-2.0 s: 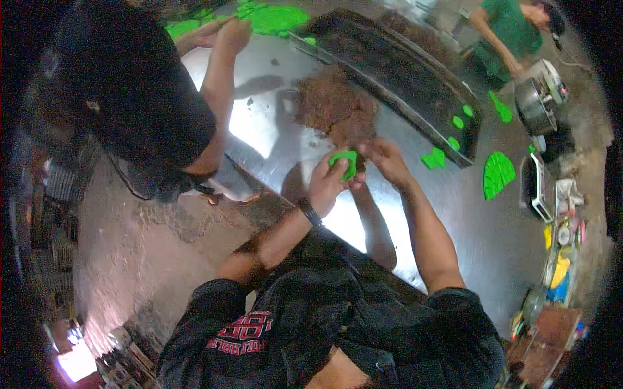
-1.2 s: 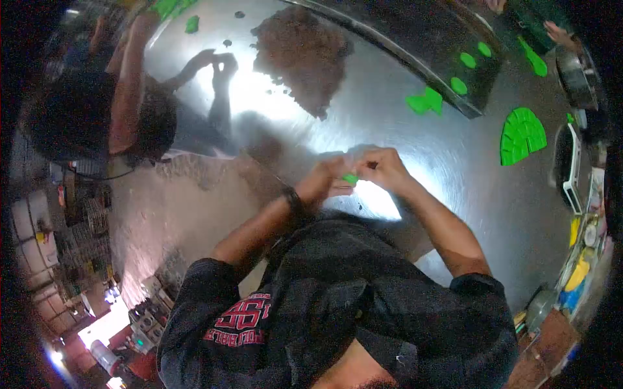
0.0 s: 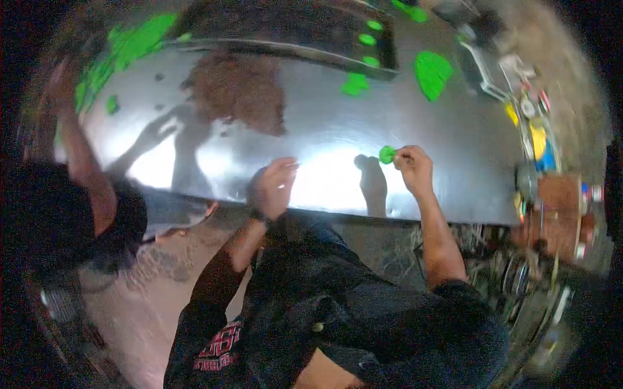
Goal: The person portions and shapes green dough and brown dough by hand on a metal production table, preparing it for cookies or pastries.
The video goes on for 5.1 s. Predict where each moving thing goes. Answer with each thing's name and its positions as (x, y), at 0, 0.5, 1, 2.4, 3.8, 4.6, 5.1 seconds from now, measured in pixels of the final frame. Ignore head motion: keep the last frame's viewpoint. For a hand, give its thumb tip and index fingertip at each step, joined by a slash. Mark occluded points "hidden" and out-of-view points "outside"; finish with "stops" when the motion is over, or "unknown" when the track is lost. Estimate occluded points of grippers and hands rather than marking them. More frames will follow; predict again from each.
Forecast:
small green dough piece: (387, 155) (387, 161) (387, 167) (334, 51) stops
small green dough piece: (350, 88) (350, 88) (350, 88) (368, 118) (272, 145) (265, 193) (309, 173)
left hand: (294, 173)/(297, 165) (273, 168)/(274, 161) (278, 171)/(272, 162) (302, 157)/(294, 151) (258, 141)/(265, 131) (249, 188)/(263, 176) (306, 179)/(300, 167)
right hand: (398, 158)/(397, 155) (377, 139)/(387, 122) (388, 157)/(389, 150) (374, 123)/(376, 114) (302, 100)/(291, 98) (273, 196)/(273, 191) (317, 169)/(312, 165)

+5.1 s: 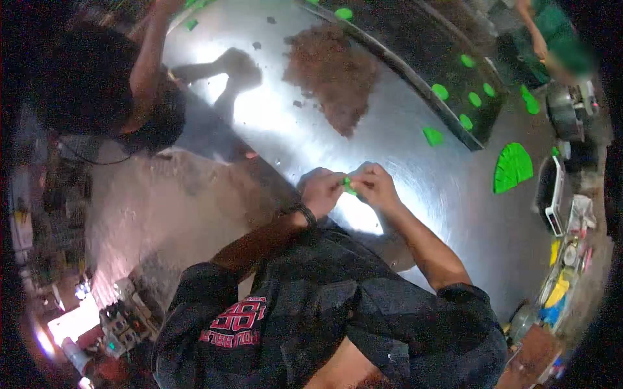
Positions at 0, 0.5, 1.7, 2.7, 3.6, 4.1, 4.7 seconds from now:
small green dough piece: (349, 185) (348, 179) (363, 178) (417, 65) stops
small green dough piece: (433, 137) (433, 137) (433, 137) (379, 156) (318, 169) (329, 143) (256, 175)
left hand: (342, 188)/(344, 175) (342, 182)/(339, 165) (292, 150)/(287, 141) (321, 144)/(317, 142) (306, 160)/(323, 161) (317, 132)/(330, 132) (256, 170)/(265, 158)
right hand: (356, 187)/(355, 180) (352, 184)/(358, 175) (367, 184)/(366, 169) (380, 159)/(386, 145) (360, 113)/(355, 107) (358, 141)/(350, 123) (266, 191)/(265, 182)

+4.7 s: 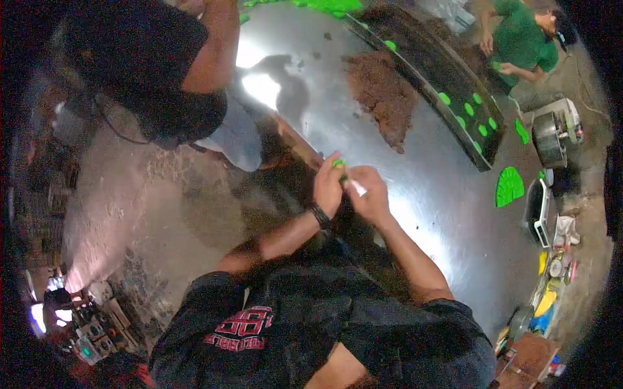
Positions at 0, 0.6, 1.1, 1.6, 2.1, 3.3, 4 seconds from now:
small green dough piece: (339, 167) (389, 196) (384, 198) hidden hidden (452, 87) (452, 87)
left hand: (337, 163)/(342, 155) (396, 197)/(394, 187) (389, 199)/(389, 189) (376, 198)/(372, 194) (342, 151)/(343, 149) (354, 137)/(352, 124) (363, 150)/(353, 128)
right hand: (348, 183)/(349, 174) (403, 198)/(401, 192) (394, 196)/(393, 190) (387, 171)/(390, 165) (369, 175)/(374, 169) (485, 166)/(486, 165) (508, 203)/(513, 213)

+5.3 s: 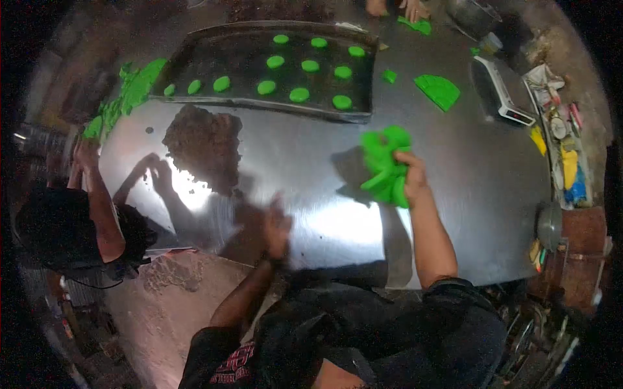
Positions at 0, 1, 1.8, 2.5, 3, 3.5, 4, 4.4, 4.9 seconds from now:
bunch of cut green dough: (386, 167) (295, 183) (290, 189) stops
small green dough square: (389, 76) (390, 111) (361, 168) stops
small green dough piece: hidden hidden (216, 260) (206, 228) (233, 241) (197, 271) (258, 247) (253, 258) (244, 251)
left hand: (279, 208)/(287, 192) (269, 186)/(266, 174) (200, 255)/(206, 249) (193, 222)/(207, 214) (218, 222)/(229, 219) (180, 271)/(200, 258) (260, 251)/(255, 239) (250, 257)/(252, 249) (240, 252)/(238, 247)
right hand: (398, 153)/(385, 138) (392, 101)/(394, 97) (220, 269)/(220, 256) (241, 185)/(242, 183) (233, 246)/(218, 234) (207, 280)/(201, 272) (265, 248)/(264, 241) (245, 255)/(244, 247) (251, 249)/(248, 246)

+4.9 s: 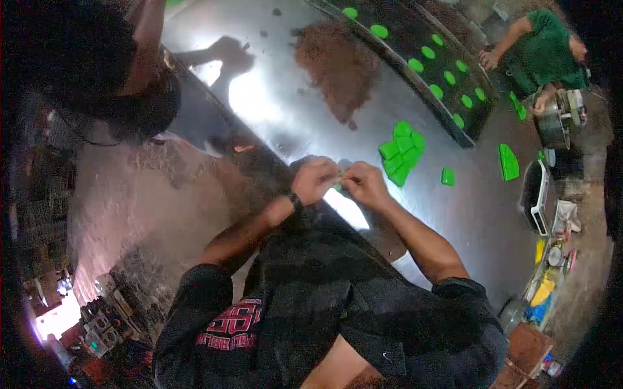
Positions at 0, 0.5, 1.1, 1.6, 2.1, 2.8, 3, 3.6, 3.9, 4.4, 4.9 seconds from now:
small green dough piece: (339, 179) (337, 181) (359, 142) (380, 106) (391, 59) (397, 24) stops
small green dough piece: hidden hidden hidden hidden hidden (432, 165) (333, 177) (342, 167) (322, 123) (343, 127) (346, 152)
left hand: (336, 178)/(336, 172) (292, 163)/(292, 160) (292, 133)/(293, 131) (302, 114)/(299, 96) (305, 114)/(302, 100) (335, 131)/(334, 122) (336, 148)/(331, 154) (333, 159)/(336, 159) (312, 109)/(325, 115) (334, 123)/(348, 127) (280, 149)/(288, 144)
right hand: (347, 182)/(345, 176) (326, 123)/(340, 97) (317, 152)/(334, 130) (390, 108)/(382, 94) (433, 19)/(432, 16) (427, 169)/(436, 160) (336, 182)/(342, 172) (366, 110)/(364, 101) (360, 106)/(359, 105) (353, 156)/(348, 136) (286, 172)/(291, 166)

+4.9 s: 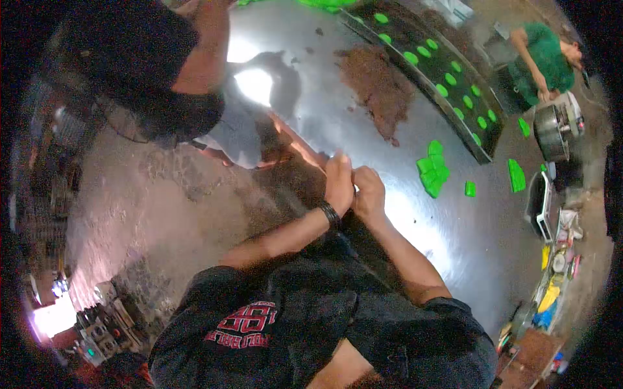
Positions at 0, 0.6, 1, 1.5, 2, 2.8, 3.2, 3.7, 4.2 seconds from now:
small green dough piece: (398, 164) (398, 190) (396, 193) (400, 193) (395, 197) (395, 206) (414, 195) (412, 5) (406, 7)
left hand: (345, 158)/(347, 155) (390, 195)/(391, 183) (383, 197)/(389, 188) (396, 190)/(397, 183) (347, 198)/(348, 191) (318, 172)/(320, 165) (324, 112)/(324, 105) (320, 119)/(312, 107) (329, 110)/(327, 99)
right hand: (350, 180)/(355, 174) (404, 197)/(404, 189) (393, 190)/(394, 184) (405, 191)/(404, 186) (409, 140)/(423, 119) (382, 171)/(396, 157) (407, 199)/(405, 187) (408, 19)/(408, 14) (413, 9)/(413, 5)

